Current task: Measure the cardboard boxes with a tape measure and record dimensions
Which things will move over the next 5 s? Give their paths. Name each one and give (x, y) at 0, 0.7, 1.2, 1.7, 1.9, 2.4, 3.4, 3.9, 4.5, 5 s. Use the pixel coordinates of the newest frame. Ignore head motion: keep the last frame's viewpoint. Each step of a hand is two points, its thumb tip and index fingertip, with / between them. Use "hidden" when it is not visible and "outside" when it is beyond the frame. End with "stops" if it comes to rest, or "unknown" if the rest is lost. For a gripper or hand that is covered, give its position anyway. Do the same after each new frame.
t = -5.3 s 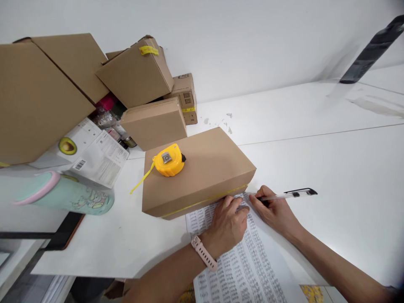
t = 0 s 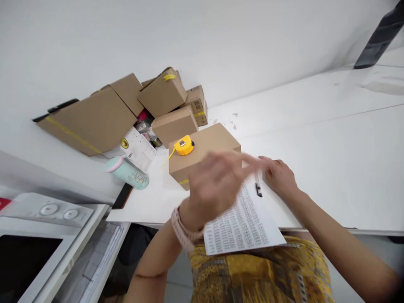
yellow tape measure: (184, 146) (197, 146) (209, 193) (155, 169) (158, 165) (160, 162) stops
left hand: (223, 174)/(230, 165) (206, 151)/(200, 134) (216, 196)/(212, 179) (153, 159)/(159, 160) (157, 154)/(164, 155) (159, 151)/(168, 154) (161, 148)/(169, 151) (161, 148)/(169, 152) (160, 150)/(168, 154) (161, 152)/(168, 152)
right hand: (269, 167)/(260, 157) (277, 154)/(272, 148) (231, 180)/(238, 188) (237, 124)/(242, 129) (226, 126)/(234, 133) (224, 126)/(231, 134) (226, 127)/(225, 130) (225, 131)/(225, 132) (225, 131)/(225, 132) (229, 130)/(232, 139)

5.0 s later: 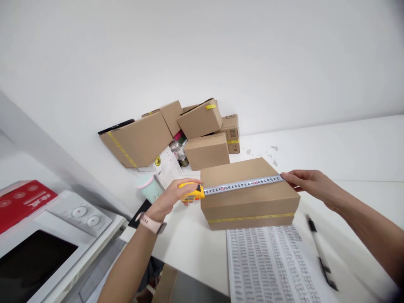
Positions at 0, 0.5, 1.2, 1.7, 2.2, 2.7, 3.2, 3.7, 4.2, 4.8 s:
yellow tape measure: (192, 192) (286, 290) (309, 274) (301, 273) (205, 250) (200, 216) (269, 269) (297, 286) stops
left hand: (198, 184)/(202, 183) (283, 275)/(285, 259) (288, 237)/(296, 239) (283, 236)/(294, 237) (203, 238)/(201, 228) (199, 198)/(206, 193) (258, 227)/(283, 246) (283, 247)/(292, 256) (279, 246)/(295, 255) (281, 243)/(294, 252)
right hand: (280, 173)/(280, 182) (244, 155)/(249, 162) (239, 161)/(239, 164) (239, 155)/(239, 161) (304, 183)/(286, 193) (276, 168)/(277, 157) (247, 155)/(244, 159) (247, 160)/(244, 161) (247, 160)/(245, 161) (246, 158)/(241, 161)

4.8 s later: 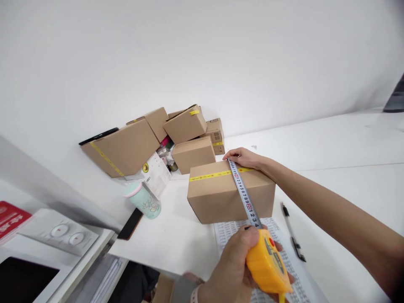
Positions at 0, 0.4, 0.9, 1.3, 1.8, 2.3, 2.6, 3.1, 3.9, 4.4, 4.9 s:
yellow tape measure: (268, 263) (250, 243) (238, 243) (225, 235) (165, 203) (175, 212) (170, 207) (208, 177) (204, 178) stops
black and clear pen: (292, 231) (292, 231) (292, 231) (292, 231) (292, 231) (292, 231) (292, 231) (298, 232) (310, 230) (310, 222) (310, 228)
cardboard box with yellow tape stripe: (231, 192) (231, 192) (231, 192) (231, 192) (228, 186) (218, 183) (222, 187) stops
left hand: (251, 226)/(265, 233) (252, 223)/(248, 218) (255, 259)/(242, 229) (236, 240)/(221, 214) (166, 192)/(176, 192) (175, 203)/(179, 201) (175, 201)/(174, 197) (214, 181)/(212, 169) (272, 259)/(277, 239) (274, 261)/(278, 237) (274, 261)/(279, 236)
right hand: (227, 159)/(224, 162) (235, 157)/(231, 155) (287, 220)/(286, 218) (288, 222)/(286, 217) (276, 167)/(260, 176) (259, 190)/(251, 170) (272, 199)/(270, 190) (293, 215)/(283, 215) (278, 220)/(282, 223) (280, 222)/(289, 230) (281, 229)/(290, 235)

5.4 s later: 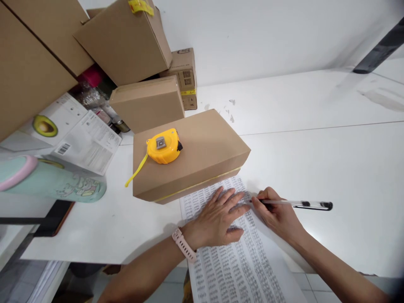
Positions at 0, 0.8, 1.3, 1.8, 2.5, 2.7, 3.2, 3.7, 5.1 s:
black and clear pen: (290, 203) (290, 202) (290, 201) (293, 201) (294, 200) (293, 199) (295, 199) (295, 200) (263, 210)
right hand: (253, 200)/(260, 205) (254, 198)/(260, 204) (254, 197)/(262, 204) (254, 196)/(262, 203) (256, 195)/(263, 203) (255, 196)/(263, 204) (257, 195)/(265, 203) (258, 194)/(265, 201) (283, 196)/(269, 184)

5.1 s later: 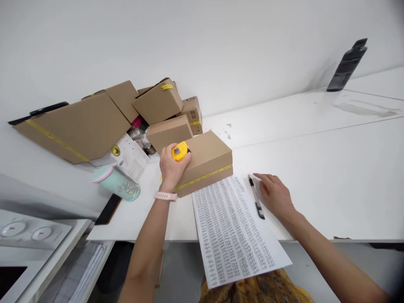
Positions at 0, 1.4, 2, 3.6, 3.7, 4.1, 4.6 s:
yellow tape measure: (181, 151) (147, 171) (151, 171) (215, 186) (213, 185) (217, 195) (215, 194)
left hand: (189, 156)/(180, 147) (146, 163)/(148, 167) (148, 160)/(151, 165) (198, 166)/(207, 172) (196, 164)/(207, 172) (194, 172)/(207, 173) (194, 172)/(207, 175)
right hand: (264, 182)/(254, 176) (216, 131)/(222, 141) (208, 139)/(221, 146) (181, 136)/(184, 137) (180, 139)/(184, 140) (182, 142)/(188, 142) (181, 140)/(188, 141)

